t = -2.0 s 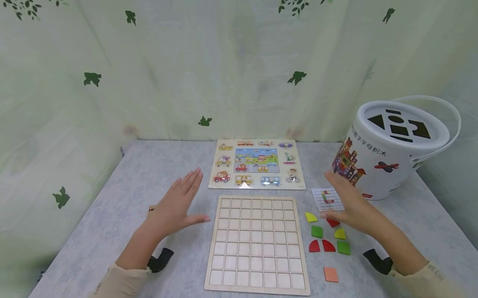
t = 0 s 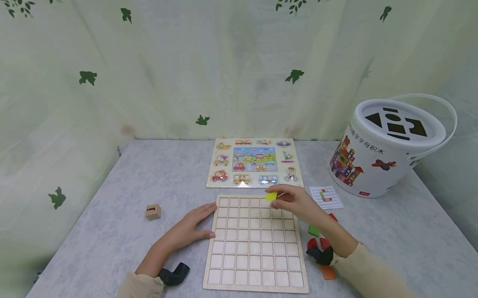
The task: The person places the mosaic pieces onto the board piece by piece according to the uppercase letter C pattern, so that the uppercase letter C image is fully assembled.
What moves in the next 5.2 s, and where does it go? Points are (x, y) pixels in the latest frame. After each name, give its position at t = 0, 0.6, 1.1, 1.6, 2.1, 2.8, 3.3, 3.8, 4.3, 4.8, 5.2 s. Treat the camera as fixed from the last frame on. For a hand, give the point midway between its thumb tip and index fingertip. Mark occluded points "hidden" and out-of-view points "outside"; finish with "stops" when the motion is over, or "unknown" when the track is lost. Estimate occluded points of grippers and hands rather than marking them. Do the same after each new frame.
yellow quarter-circle tile: (271, 196) (247, 208) (246, 212) stops
red square tile: (333, 217) (333, 217) (333, 217) (333, 217) (333, 217) (333, 217) (330, 220) (330, 219) (326, 210) (288, 193) (262, 195)
right hand: (262, 196) (240, 208) (238, 212) (238, 213) (247, 203) (313, 209) (319, 217) (318, 219) (315, 211) (279, 194) (254, 197)

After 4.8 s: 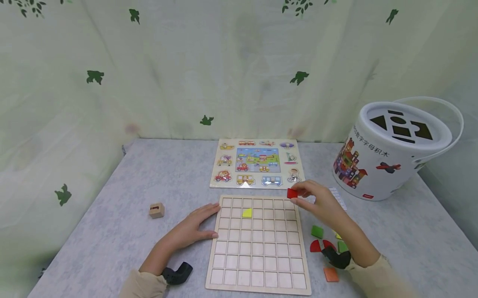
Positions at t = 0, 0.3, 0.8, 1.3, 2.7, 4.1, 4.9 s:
red square tile: (292, 194) (266, 195) (260, 211) stops
yellow quarter-circle tile: (338, 236) (338, 236) (338, 236) (338, 236) (338, 236) (336, 223) (275, 200)
right hand: (283, 195) (257, 198) (250, 212) (252, 213) (321, 216) (322, 224) (266, 202)

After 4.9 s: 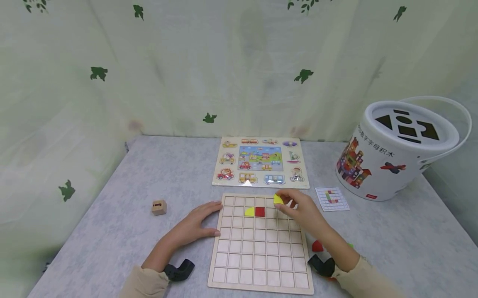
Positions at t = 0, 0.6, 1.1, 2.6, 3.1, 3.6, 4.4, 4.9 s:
yellow quarter-circle tile: (278, 199) (273, 212) stops
green square tile: (320, 231) (320, 231) (320, 231) (320, 231) (319, 228) (291, 210) (254, 220) (252, 223)
right hand: (268, 201) (264, 212) (263, 214) (309, 224) (308, 228) (282, 210) (246, 220) (244, 223)

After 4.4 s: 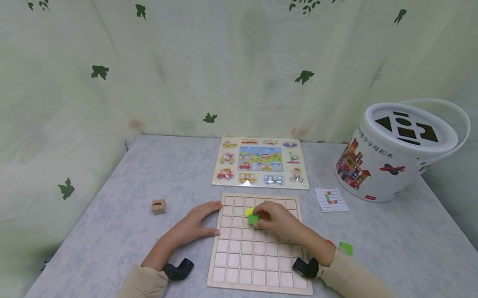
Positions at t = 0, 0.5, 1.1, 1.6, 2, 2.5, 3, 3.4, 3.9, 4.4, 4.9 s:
green square tile: (347, 248) (347, 248) (347, 248) (347, 248) (347, 248) (347, 248) (346, 249) (344, 247) (306, 230) (260, 226) (252, 234)
right hand: (245, 219) (244, 223) (242, 223) (246, 213) (286, 217) (321, 228) (333, 248) (335, 250) (298, 231) (252, 229) (243, 233)

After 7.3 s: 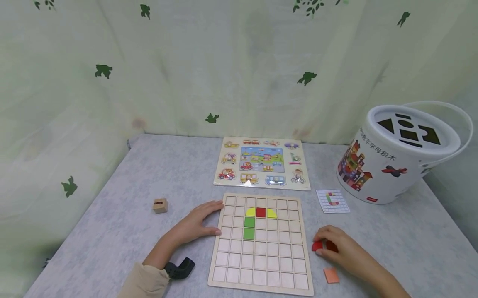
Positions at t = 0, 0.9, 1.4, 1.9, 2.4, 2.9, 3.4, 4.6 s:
red quarter-circle tile: (317, 246) (281, 234) (253, 242) (249, 245) stops
orange square tile: (332, 276) (332, 276) (332, 276) (332, 276) (332, 276) (332, 276) (332, 276) (324, 261)
right hand: (306, 246) (265, 230) (243, 241) (239, 245) (242, 247) (250, 244) (303, 248) (314, 260)

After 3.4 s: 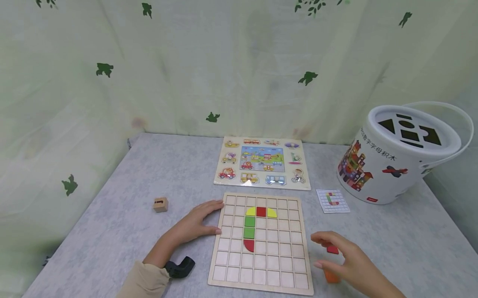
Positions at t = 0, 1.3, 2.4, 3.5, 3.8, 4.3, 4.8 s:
orange square tile: (332, 276) (324, 261) (263, 247) stops
right hand: (303, 247) (314, 259) (255, 247) (271, 236) (296, 236) (315, 246) (315, 250)

